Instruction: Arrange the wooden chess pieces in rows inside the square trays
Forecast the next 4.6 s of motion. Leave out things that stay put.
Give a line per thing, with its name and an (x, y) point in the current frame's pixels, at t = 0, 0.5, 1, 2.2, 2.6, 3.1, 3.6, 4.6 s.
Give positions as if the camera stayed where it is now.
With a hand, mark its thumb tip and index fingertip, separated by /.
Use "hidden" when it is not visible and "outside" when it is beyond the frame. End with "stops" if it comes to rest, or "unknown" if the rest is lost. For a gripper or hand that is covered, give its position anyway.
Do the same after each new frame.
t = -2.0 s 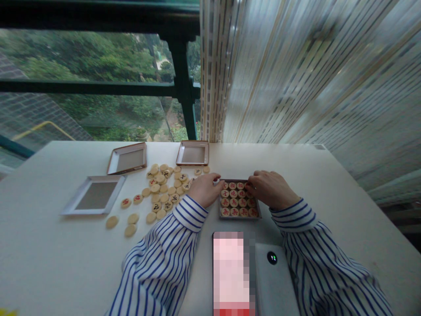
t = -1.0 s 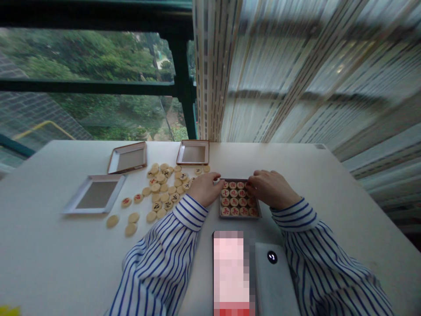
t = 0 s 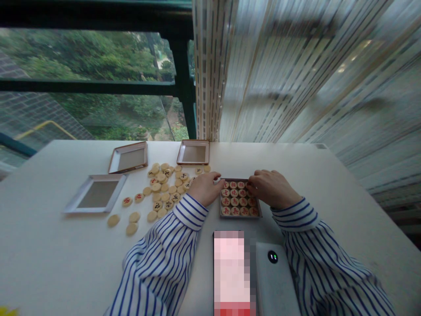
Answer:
left hand: (224, 180)/(221, 177) (224, 180)/(221, 177) (224, 180)/(221, 176) (224, 180)/(221, 177) (223, 178)/(221, 175) (223, 178)/(223, 174) (217, 213)/(216, 201) (219, 221)/(221, 210)
right hand: (249, 185)/(253, 186) (249, 185)/(253, 186) (249, 185)/(252, 186) (257, 184)/(255, 184) (260, 182)/(262, 186) (268, 185)/(265, 186) (270, 206)/(262, 198) (262, 206)/(255, 198)

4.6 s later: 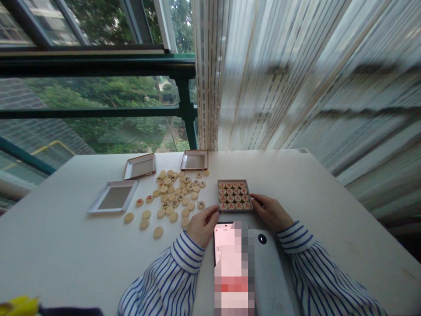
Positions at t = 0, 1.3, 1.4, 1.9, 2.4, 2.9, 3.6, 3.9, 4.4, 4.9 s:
round wooden chess piece with black character: (201, 205) (201, 205) (201, 205) (201, 205) (201, 204) (201, 204) (203, 202) (206, 199) (217, 194) (226, 187)
left hand: (218, 213)/(219, 207) (187, 209)/(188, 200) (191, 206)/(192, 198) (202, 208)/(203, 197) (202, 208)/(204, 197) (202, 208)/(204, 198) (205, 206)/(205, 195) (208, 204)/(208, 193) (220, 199)/(220, 188) (228, 192)/(228, 181)
right hand: (253, 201)/(248, 196) (243, 200)/(241, 198) (238, 200)/(236, 198) (220, 201)/(220, 201) (215, 206)/(214, 204) (215, 206)/(213, 203) (221, 201)/(219, 198) (226, 198)/(225, 196) (241, 192)/(239, 190) (245, 189)/(244, 190)

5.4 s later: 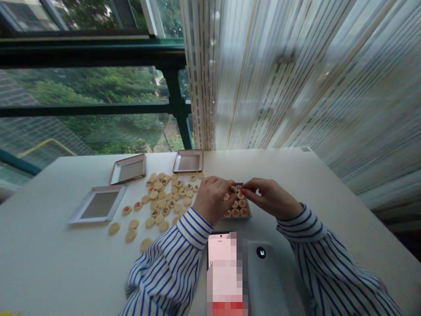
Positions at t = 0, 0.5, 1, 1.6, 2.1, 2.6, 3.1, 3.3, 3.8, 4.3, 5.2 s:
round wooden chess piece with black character: (234, 189) (235, 188) (236, 191) (237, 191) (237, 190) (236, 189) (237, 189) (237, 190) (237, 191) (238, 192) (242, 196)
left hand: (235, 195)/(235, 184) (237, 196)/(237, 185) (238, 198)/(238, 187) (236, 192)/(240, 189) (238, 193)/(241, 193) (236, 190)/(237, 190) (237, 191)/(239, 193) (238, 192)/(239, 195) (237, 190)/(237, 193) (238, 191)/(238, 193) (220, 185)/(220, 184)
right hand: (243, 191)/(241, 193) (238, 192)/(234, 194) (239, 192)/(236, 195) (240, 194)/(235, 194) (240, 192)/(236, 193) (241, 194)/(236, 190) (242, 194)/(236, 192) (243, 194)/(237, 192) (241, 199)/(235, 191) (241, 199)/(235, 191) (244, 202)/(240, 198)

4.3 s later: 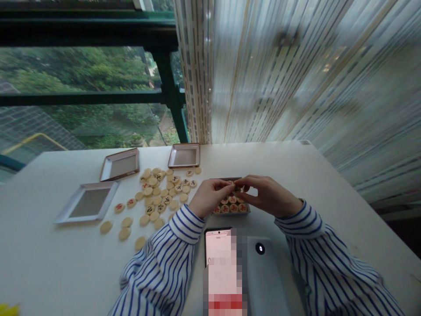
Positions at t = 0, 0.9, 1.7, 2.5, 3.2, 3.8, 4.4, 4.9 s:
round wooden chess piece with black character: (236, 188) (241, 192) (242, 198) stops
left hand: (236, 187)/(236, 189) (218, 180)/(218, 179) (216, 182)/(212, 178) (217, 184)/(212, 179) stops
right hand: (240, 195)/(233, 187) (243, 198)/(238, 194) (245, 206)/(241, 203) (245, 207)/(245, 206) stops

